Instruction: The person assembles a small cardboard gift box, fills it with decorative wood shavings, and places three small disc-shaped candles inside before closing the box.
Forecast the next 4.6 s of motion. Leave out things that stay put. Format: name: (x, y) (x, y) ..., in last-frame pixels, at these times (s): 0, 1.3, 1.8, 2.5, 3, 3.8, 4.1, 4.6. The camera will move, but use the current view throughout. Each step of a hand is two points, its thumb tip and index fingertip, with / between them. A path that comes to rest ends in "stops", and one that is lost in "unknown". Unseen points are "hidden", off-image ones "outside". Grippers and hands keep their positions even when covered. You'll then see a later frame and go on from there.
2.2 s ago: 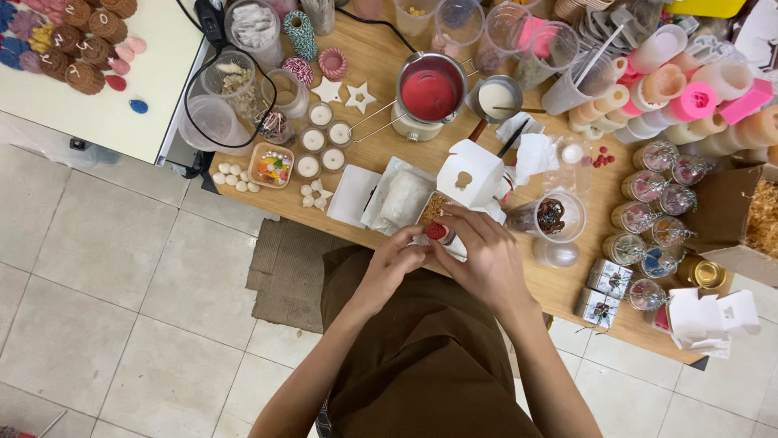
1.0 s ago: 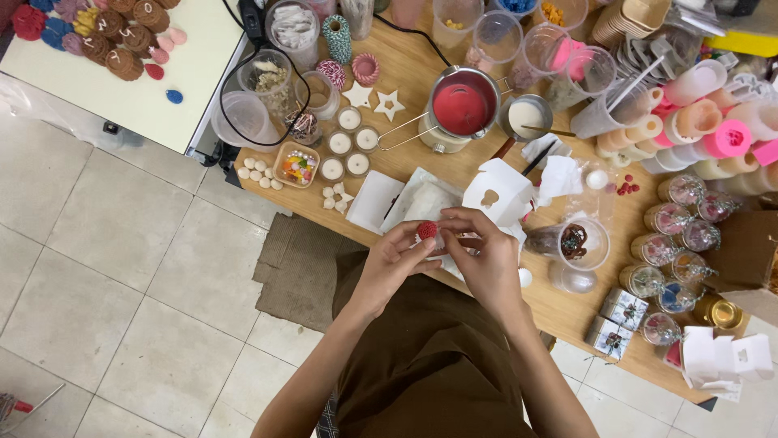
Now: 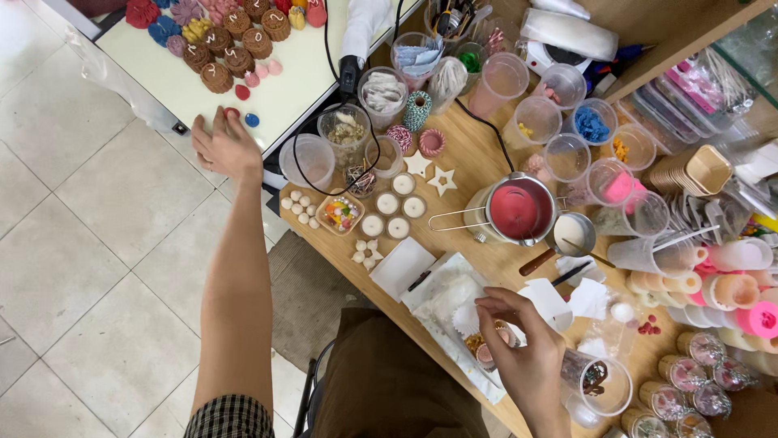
small red candle: (231, 113) (247, 121) stops
small pink candle: (275, 67) (516, 287) (558, 378) (555, 409) (551, 428) (575, 411) (570, 398) (544, 396)
small white fluted paper cup: (467, 319) (540, 316) (574, 394) (561, 413) (554, 433) (577, 412) (571, 401) (544, 398)
small cardboard gift box: (492, 344) (492, 344) (492, 344) (492, 344) (492, 344) (492, 344) (510, 351) (509, 347)
left hand: (234, 111)/(224, 109) (520, 300)/(527, 274) (565, 400)/(567, 377) (560, 431)/(562, 393) outside/(547, 399) outside/(535, 393) (536, 419)/(530, 385) (527, 395)/(530, 355)
right hand: (483, 314)/(491, 289) (559, 315)/(582, 296) (592, 389)/(611, 373) (579, 437)/(588, 423) outside/(583, 429) (577, 423)/(587, 404) (571, 411)/(579, 390) (547, 407)/(549, 390)

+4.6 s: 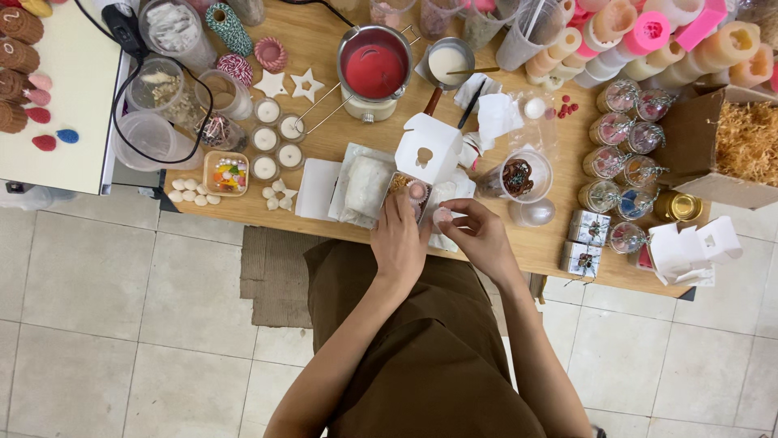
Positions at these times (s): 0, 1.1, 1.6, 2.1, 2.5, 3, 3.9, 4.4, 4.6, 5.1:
small pink candle: (442, 217) (401, 173) (395, 176) (393, 172) (393, 178) (392, 185) stops
small white fluted paper cup: (442, 218) (401, 173) (395, 176) (393, 172) (393, 178) (392, 185) stops
small cardboard gift box: (408, 196) (398, 183) (397, 185) (398, 185) (397, 190) (395, 189) (400, 189) stops
left hand: (428, 224)/(405, 189) (409, 202)/(406, 189) (410, 201)/(407, 188) (405, 206)/(389, 191) (404, 207)/(385, 185) (409, 209)/(381, 185) (406, 244)/(392, 209) (365, 218)/(338, 195) (267, 152)/(260, 148) (218, 83)/(215, 71)
right hand: (443, 223)/(443, 208) (398, 182)/(393, 161) (399, 179)/(393, 169) (401, 176)/(402, 167) (398, 179)/(401, 171) (450, 160)/(449, 149) (423, 203)/(430, 181) (439, 207)/(446, 187) (456, 202)/(460, 187) (449, 203)/(454, 188)

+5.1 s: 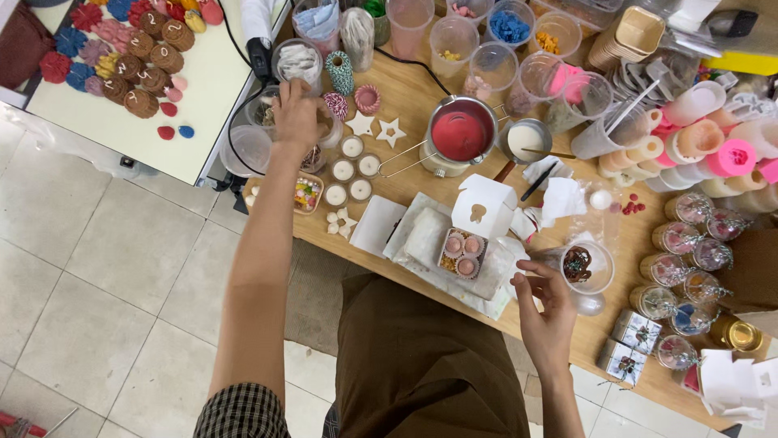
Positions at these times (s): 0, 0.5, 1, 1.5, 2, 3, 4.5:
round brown kraft tag: hidden hidden hidden hidden (445, 250) (475, 276) (475, 282)
left hand: (322, 128)/(323, 118) (317, 134)/(321, 128) (320, 143)/(324, 134) (319, 133)/(321, 126) (429, 256)/(440, 264) (454, 292)/(444, 271) (469, 296)/(444, 242)
right hand: (518, 280)/(524, 266) (521, 277)/(528, 265) (516, 279)/(524, 263) (516, 282)/(525, 266) (513, 275)/(491, 266) (475, 273)/(475, 263) (541, 267)/(551, 243)

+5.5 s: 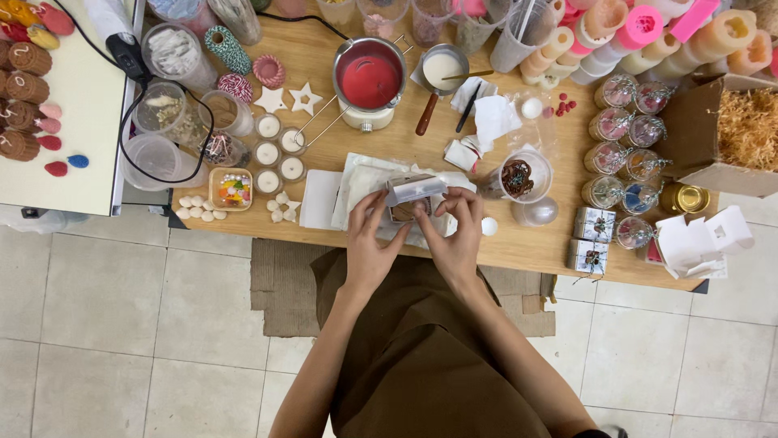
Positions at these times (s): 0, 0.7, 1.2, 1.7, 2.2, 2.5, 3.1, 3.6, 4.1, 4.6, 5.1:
small cardboard gift box: (411, 201) (414, 202) (415, 203) (420, 207) stops
left hand: (406, 227)/(386, 194) (391, 209)/(371, 187) (386, 209)/(390, 194) (392, 218)/(393, 199) (406, 241)/(386, 213) (405, 237)/(391, 207) (405, 233)/(390, 201) (392, 232)/(423, 167) (413, 231)/(412, 179) (415, 231)/(418, 177) (410, 230)/(419, 182)
right hand: (419, 212)/(439, 213) (438, 193)/(449, 173) (436, 202)/(439, 182) (440, 203)/(434, 184) (437, 201)/(433, 178) (442, 208)/(435, 186) (428, 231)/(435, 217) (454, 217)/(471, 182) (434, 239)/(442, 217) (430, 232)/(435, 218) (431, 235)/(434, 223)

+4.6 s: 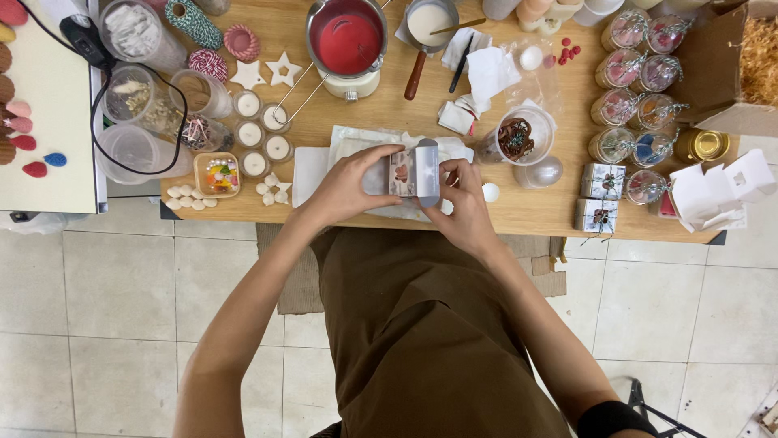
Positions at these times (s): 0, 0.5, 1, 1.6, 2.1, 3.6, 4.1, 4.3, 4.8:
small cardboard gift box: (411, 174) (412, 176) (414, 179) (412, 180) (413, 180) (411, 185) stops

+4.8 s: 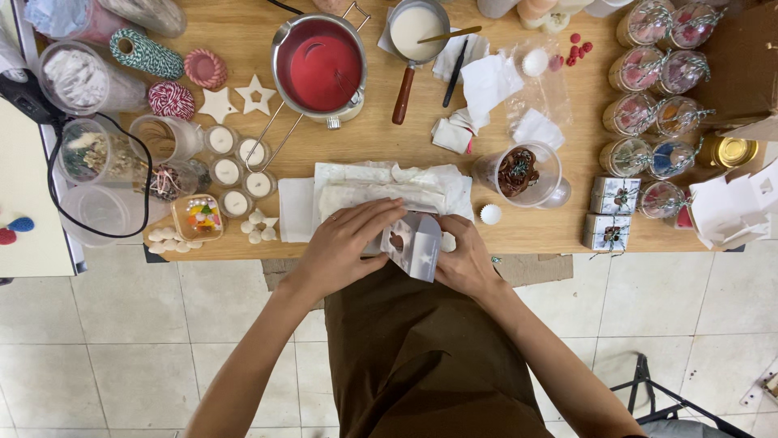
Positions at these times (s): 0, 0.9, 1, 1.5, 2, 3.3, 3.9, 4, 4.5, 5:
small cardboard gift box: (408, 245) (412, 233) (411, 232) (410, 232) (412, 231) (393, 221) (395, 217) (395, 214) (385, 199) (386, 197)
left hand: (387, 255)/(400, 209) (407, 267)/(414, 204) (406, 267)/(413, 205) (405, 268)/(411, 207) (404, 265)/(413, 204) (389, 259)/(358, 204) (413, 271)/(406, 249) (408, 260)/(399, 234) (400, 222)/(351, 157) (399, 217)/(363, 167)
right hand: (422, 258)/(419, 238) (412, 260)/(413, 233) (410, 260)/(410, 236) (415, 257)/(416, 238) (410, 259)/(407, 234) (422, 234)/(413, 217) (429, 226)/(416, 209) (429, 221)/(414, 205) (429, 200)/(409, 185) (421, 189)/(407, 173)

